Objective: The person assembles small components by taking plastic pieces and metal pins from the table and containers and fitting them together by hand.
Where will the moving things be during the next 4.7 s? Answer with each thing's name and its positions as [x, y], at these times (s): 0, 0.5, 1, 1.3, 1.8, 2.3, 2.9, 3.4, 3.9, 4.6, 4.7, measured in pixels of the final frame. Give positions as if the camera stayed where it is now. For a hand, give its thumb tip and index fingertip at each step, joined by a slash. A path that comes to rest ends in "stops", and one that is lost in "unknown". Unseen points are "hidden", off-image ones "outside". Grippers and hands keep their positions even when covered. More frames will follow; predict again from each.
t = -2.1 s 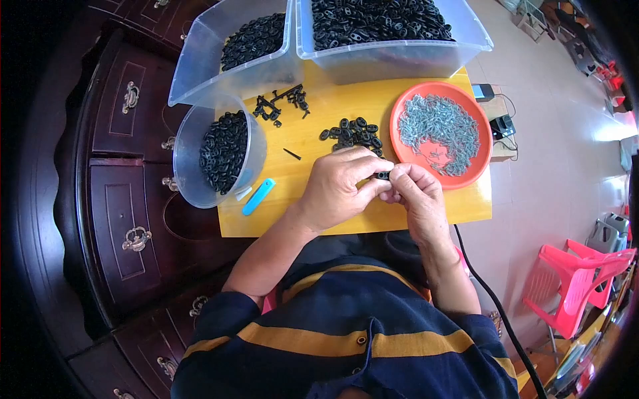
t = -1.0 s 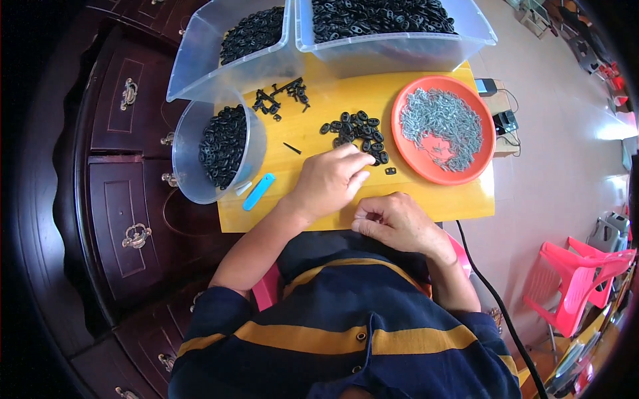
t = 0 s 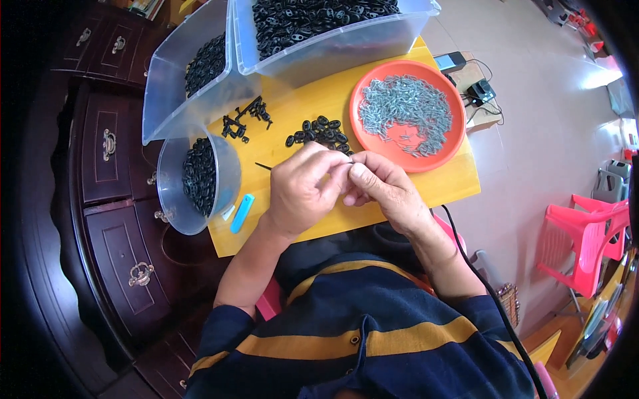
black oval plastic piece: [351, 163] hidden hidden hidden hidden hidden hidden hidden hidden [385, 138] [385, 138]
small metal pin: hidden hidden hidden hidden hidden hidden hidden [391, 121] [387, 127] [381, 136] [381, 136]
left hand: [343, 164]/[341, 161] [346, 149]/[351, 141] [402, 134]/[403, 131] [402, 134]/[403, 131] [402, 132]/[402, 129] [399, 137]/[401, 128] [396, 122]/[398, 117] [386, 117]/[388, 122] [386, 141]/[385, 138] [374, 127]/[368, 144] [374, 127]/[368, 144]
right hand: [355, 166]/[344, 174] [350, 171]/[341, 182] [331, 223]/[331, 227] [331, 222]/[330, 226] [330, 223]/[329, 225] [330, 220]/[328, 220] [333, 216]/[329, 214] [380, 148]/[366, 149] [398, 138]/[389, 148] [392, 142]/[386, 139] [393, 141]/[388, 137]

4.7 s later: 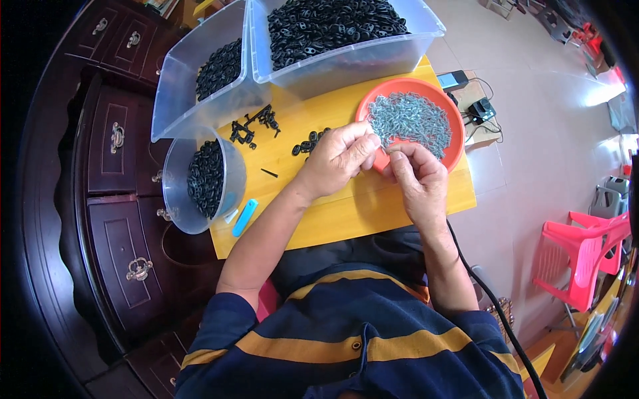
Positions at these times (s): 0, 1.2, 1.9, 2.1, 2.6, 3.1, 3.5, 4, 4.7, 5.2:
black oval plastic piece: [387, 152] [388, 161] [387, 164] [390, 158] [382, 160] [381, 161] [379, 161] [395, 154] [394, 155] [404, 148]
black oval plastic piece: hidden hidden hidden hidden hidden hidden hidden [354, 169] [368, 177] [379, 183]
left hand: [377, 141]/[371, 156] [377, 156]/[375, 156] [378, 156]/[376, 156] [374, 154]/[372, 155] [372, 156]/[367, 158] [372, 158]/[367, 159] [372, 159]/[369, 161] [350, 164]/[354, 157] [354, 170]/[351, 164] [378, 184]/[375, 173]
right hand: [394, 155]/[390, 151] [397, 160]/[387, 149] [396, 158]/[389, 161] [397, 152]/[389, 156] [387, 163]/[383, 152] [385, 164]/[382, 153] [382, 167]/[380, 157] [398, 157]/[395, 146] [398, 158]/[396, 146] [410, 150]/[407, 140]

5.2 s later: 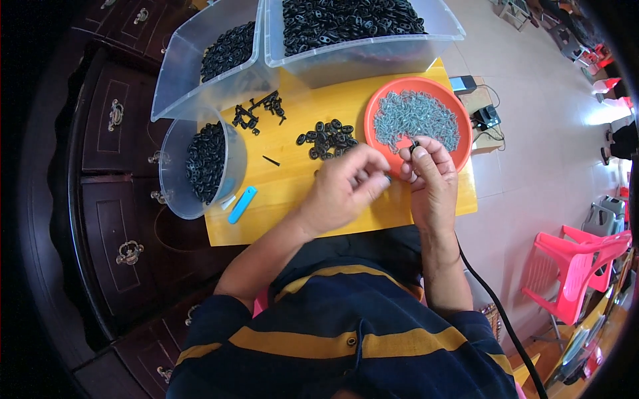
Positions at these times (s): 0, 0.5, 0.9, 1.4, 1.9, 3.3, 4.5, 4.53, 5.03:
black oval plastic piece: [413, 147] [419, 144] [413, 147] [410, 149] [397, 156] [381, 164] stops
black oval plastic piece: [385, 180] [414, 199] [410, 195] [389, 183] [366, 157] [371, 160] [383, 161] stops
left hand: [384, 180]/[382, 169] [412, 202]/[412, 193] [406, 202]/[414, 189] [385, 191]/[398, 172] [366, 169]/[372, 146] [370, 171]/[380, 149] [385, 172]/[392, 138] [384, 170]/[391, 139] [384, 172]/[389, 150]
right hand: [419, 150]/[416, 139] [423, 147]/[420, 139] [419, 149]/[415, 139] [415, 149]/[411, 139] [402, 158]/[398, 148] [385, 165]/[382, 158] [393, 158]/[385, 159] [394, 158]/[386, 160] [398, 157]/[391, 162]

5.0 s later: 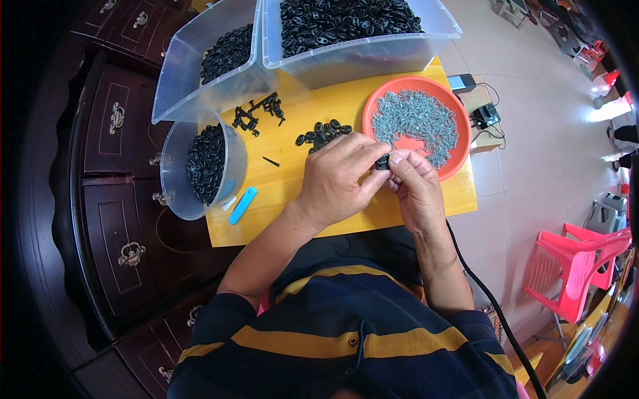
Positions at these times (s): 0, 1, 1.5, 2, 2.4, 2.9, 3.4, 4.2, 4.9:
black oval plastic piece: [381, 163] [378, 163] [377, 161] [369, 167] hidden hidden hidden hidden hidden
left hand: [382, 171]/[387, 149] [380, 171]/[384, 152] [379, 168]/[384, 149] [372, 174]/[375, 159] [218, 90]/[195, 53] [318, 175]/[320, 162] [341, 171]/[346, 163] [347, 171]/[346, 166] [380, 154]/[384, 148]
right hand: [397, 156]/[389, 161] [391, 156]/[383, 165] [393, 154]/[385, 165] [386, 164]/[381, 171] [362, 179]/[360, 183] [348, 207]/[355, 209] [348, 205]/[355, 205] [355, 183]/[360, 181] [335, 240]/[339, 238]

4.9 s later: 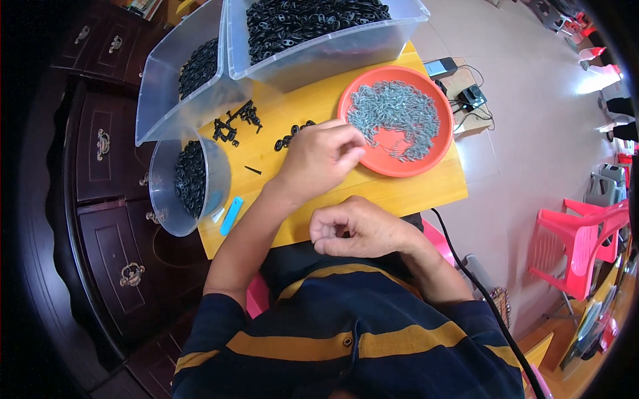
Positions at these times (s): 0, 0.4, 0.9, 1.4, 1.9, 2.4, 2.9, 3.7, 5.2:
black oval plastic piece: hidden hidden hidden [347, 168] [349, 165] [347, 167] [348, 166] [366, 153] [378, 142]
small metal pin: hidden hidden hidden [336, 155] [343, 161] [343, 163] [346, 161] [365, 148] hidden
left hand: [358, 151]/[361, 144] [401, 141]/[395, 138] [390, 136]/[387, 126] [324, 154]/[323, 148] [334, 166]/[341, 145] [333, 166]/[340, 146] [335, 168]/[344, 151] [320, 183]/[319, 169] [393, 201]/[389, 190]
right hand: [320, 244]/[324, 241] [322, 255]/[322, 250] [323, 250]/[323, 246] [352, 169]/[351, 164] [357, 166]/[355, 157] [353, 168]/[352, 158] [352, 170]/[353, 162] [372, 156]/[372, 146] [388, 144]/[386, 137]

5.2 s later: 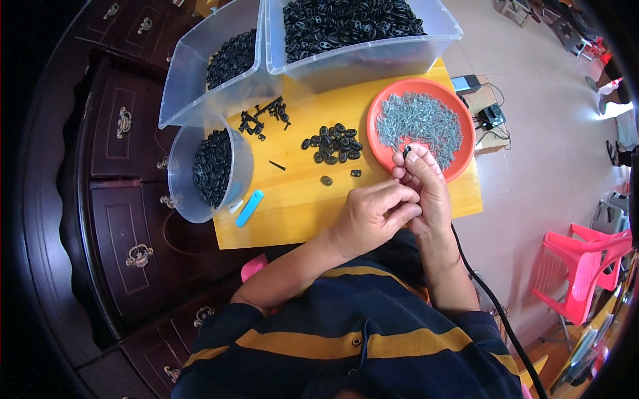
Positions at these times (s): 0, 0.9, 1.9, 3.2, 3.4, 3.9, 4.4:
black oval plastic piece: [406, 152] [390, 162] [380, 167] [381, 168] [380, 168] [381, 168] [385, 170]
black oval plastic piece: hidden [366, 157] [374, 167] [379, 170] stops
left hand: [414, 209]/[412, 198] [363, 165]/[367, 146] [368, 170]/[378, 155] [381, 177]/[385, 156] [379, 175]/[384, 157] [378, 175]/[387, 156] [389, 180]/[392, 157]
right hand: [414, 154]/[412, 147] [396, 163]/[395, 155] [384, 171]/[382, 164] [394, 161]/[383, 168] [393, 161]/[382, 169] [395, 162]/[383, 170] [396, 162]/[388, 169]

